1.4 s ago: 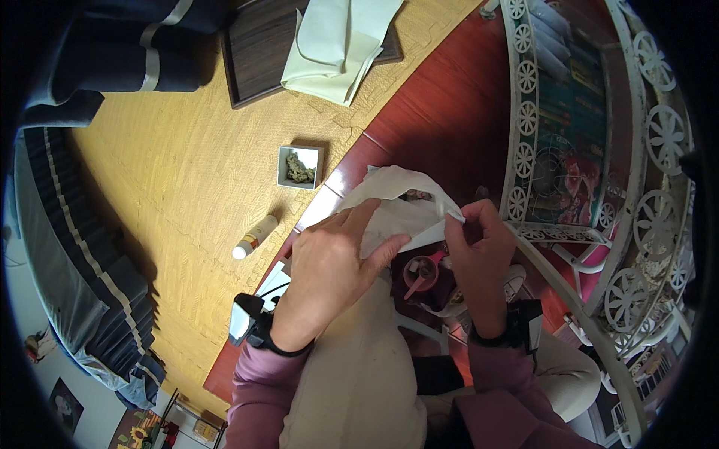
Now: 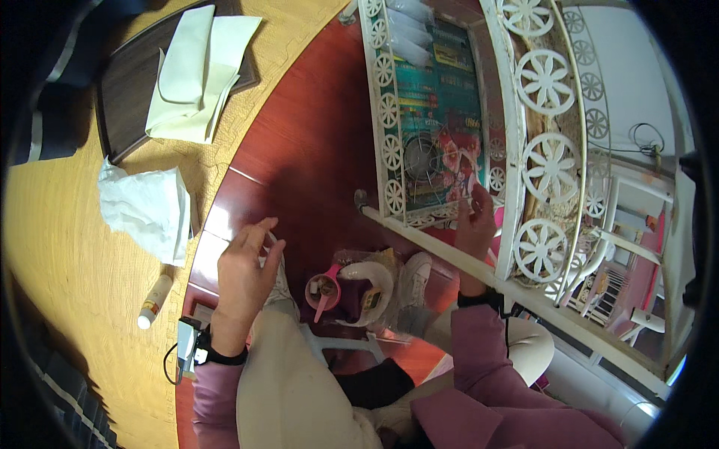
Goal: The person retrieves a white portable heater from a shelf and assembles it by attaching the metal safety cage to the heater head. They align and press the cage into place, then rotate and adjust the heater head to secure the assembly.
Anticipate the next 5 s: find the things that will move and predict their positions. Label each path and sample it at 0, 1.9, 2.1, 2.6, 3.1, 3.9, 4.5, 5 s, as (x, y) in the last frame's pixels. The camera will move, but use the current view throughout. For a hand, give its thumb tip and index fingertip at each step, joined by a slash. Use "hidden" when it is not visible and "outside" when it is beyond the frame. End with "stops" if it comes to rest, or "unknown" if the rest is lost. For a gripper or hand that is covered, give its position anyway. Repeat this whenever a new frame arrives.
round wire safety cage: (429, 161) (426, 153) (427, 153) (457, 147) (464, 151) (455, 131) (464, 148) (463, 155)
small round metal bowl: (420, 158) (420, 158) (420, 158) (446, 148) (448, 147) (447, 131) (450, 149) (454, 161)
left hand: (279, 245)/(274, 220) (279, 251)/(275, 236) (279, 253)/(275, 237) stops
right hand: (462, 197)/(475, 190) (445, 171)/(443, 170) (439, 170)/(438, 172) (456, 172)/(456, 170) (466, 165)/(476, 162) (439, 160)/(444, 134) (455, 166)/(464, 138) (449, 180)/(459, 158)

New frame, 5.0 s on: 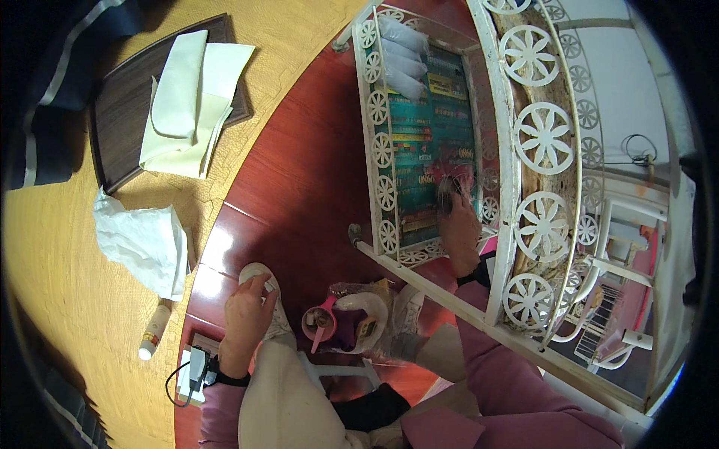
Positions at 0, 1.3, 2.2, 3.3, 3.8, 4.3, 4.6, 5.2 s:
round wire safety cage: (456, 189) (452, 198) hidden outside outside (416, 393) (404, 412) outside
left hand: (273, 292)/(267, 276) (278, 294)/(271, 281) (238, 385)/(223, 369) outside outside outside/(417, 446) outside outside
right hand: (442, 211)/(452, 189) (445, 207)/(455, 180) (426, 207)/(430, 193) (502, 448)/(523, 417) (496, 425)/(490, 395) (424, 354)/(408, 319) (406, 387)/(381, 350) outside/(473, 436)

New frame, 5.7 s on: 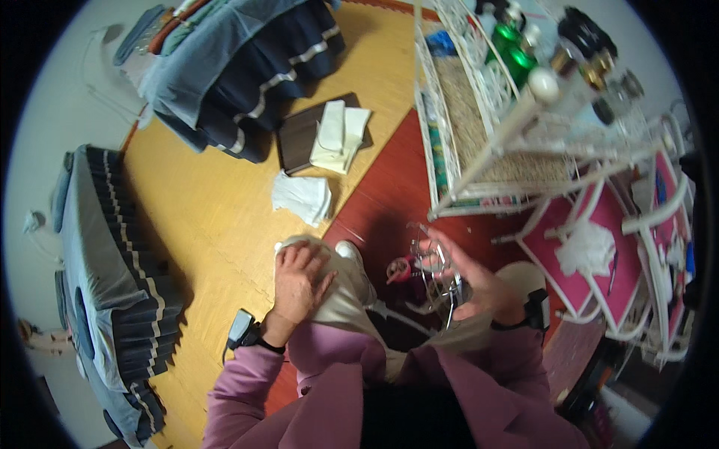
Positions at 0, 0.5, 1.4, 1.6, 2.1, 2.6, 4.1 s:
round wire safety cage: (436, 275) (454, 260) (473, 236) (462, 261) (449, 269) (455, 285) (477, 294)
left hand: (330, 273)/(326, 257) (295, 291)/(293, 278) (284, 355)/(279, 349) (301, 308)/(291, 299) (301, 298)/(297, 282) (302, 318)/(300, 307) (406, 406)/(414, 406)
right hand: (456, 318)/(435, 231) (473, 261)/(439, 211) (502, 220)/(453, 192) (471, 242)/(449, 223) (458, 255)/(444, 259) (470, 256)/(453, 266) (464, 266)/(476, 273)

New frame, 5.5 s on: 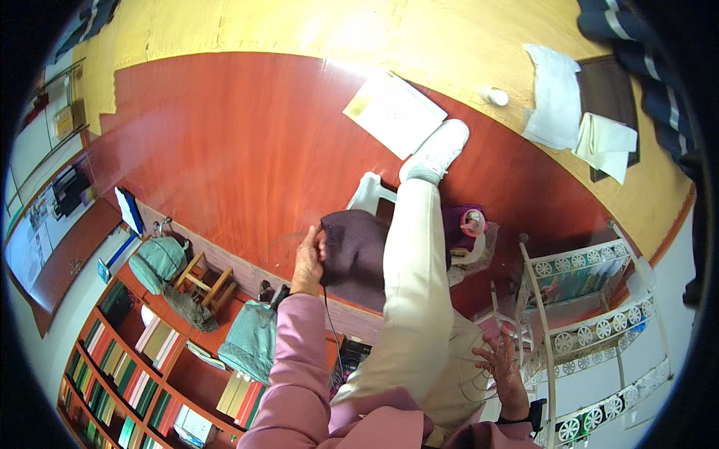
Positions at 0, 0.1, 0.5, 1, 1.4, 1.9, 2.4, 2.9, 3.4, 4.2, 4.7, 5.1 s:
round wire safety cage: (485, 365) (488, 364) (514, 377) (501, 429) outside outside outside hidden hidden hidden hidden hidden
left hand: (311, 233)/(320, 237) (303, 244)/(304, 249) (288, 289)/(289, 294) (211, 291)/(212, 295) (202, 250)/(202, 253) (185, 261)/(185, 256) (148, 246)/(152, 241) (99, 141)/(108, 135) unknown
right hand: (509, 370)/(502, 327) (507, 375)/(503, 326) (528, 412)/(525, 337) outside/(520, 382) outside/(509, 400) outside outside unknown

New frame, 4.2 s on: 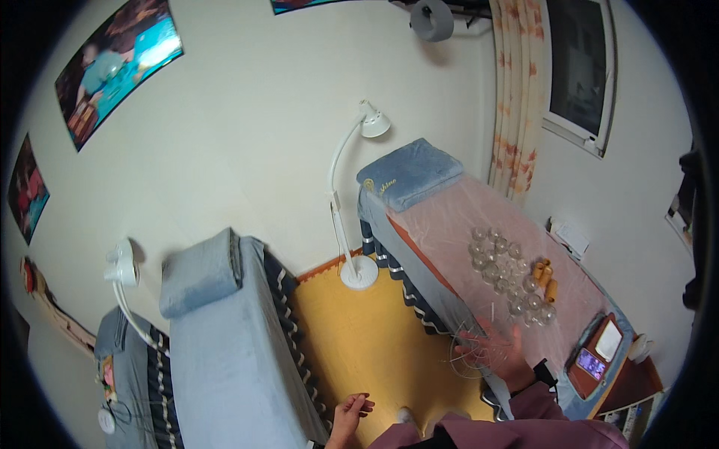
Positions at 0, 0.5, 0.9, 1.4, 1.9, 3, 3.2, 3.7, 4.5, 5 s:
round wire safety cage: (477, 348) (463, 229) (437, 206) (405, 199) (395, 181) (391, 207) (395, 209) (383, 189) (350, 167) (342, 168)
white gooseneck heat lamp: (373, 121) (373, 121) (373, 121) (380, 127) (367, 132) (408, 187) (410, 183) (361, 161) (310, 153) (307, 151)
left hand: (361, 396)/(369, 395) (329, 220)/(325, 222) (350, 139)/(340, 132) (368, 130)/(363, 131) (338, 138)/(338, 135) (368, 165)/(379, 153) (386, 156)/(392, 148) (342, 135)/(349, 132) (283, 132)/(298, 130) (280, 132)/(295, 130)
right hand: (518, 320)/(480, 319) (488, 212)/(465, 213) (457, 188)/(452, 197) (418, 189)/(419, 198) (400, 178)/(403, 180) (405, 199)/(409, 192) (409, 201)/(412, 194) (377, 191)/(404, 185) (328, 178)/(364, 158) (321, 181)/(359, 158)

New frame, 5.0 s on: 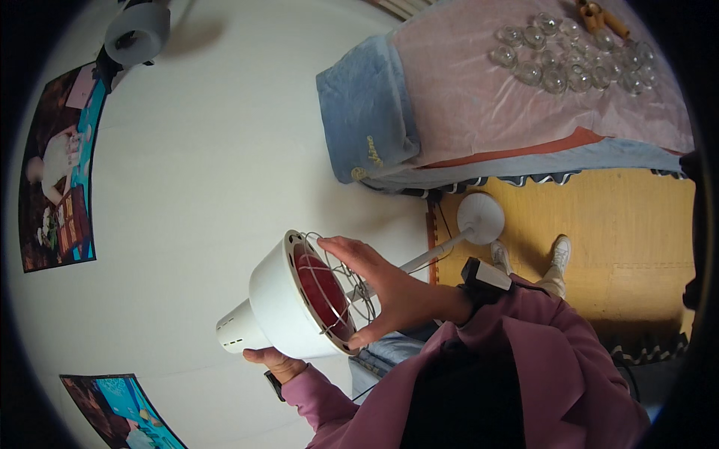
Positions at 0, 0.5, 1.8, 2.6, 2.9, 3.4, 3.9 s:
round wire safety cage: (337, 290) (341, 277) (360, 237) (360, 241) (351, 230) (345, 213) (387, 175)
white gooseneck heat lamp: (283, 301) (297, 291) (309, 262) (307, 271) (292, 260) (291, 234) (333, 188)
left hand: (242, 345)/(244, 303) (246, 340)/(246, 297) (250, 315)/(250, 271) (250, 321)/(250, 278) (241, 305)/(243, 264) (232, 280)/(237, 243) (302, 230)/(294, 225)
right hand: (353, 345)/(323, 239) (356, 337)/(326, 230) (375, 300)/(353, 188) (377, 306)/(351, 192) (369, 297)/(341, 181) (357, 269)/(333, 161) (374, 211)/(362, 127)

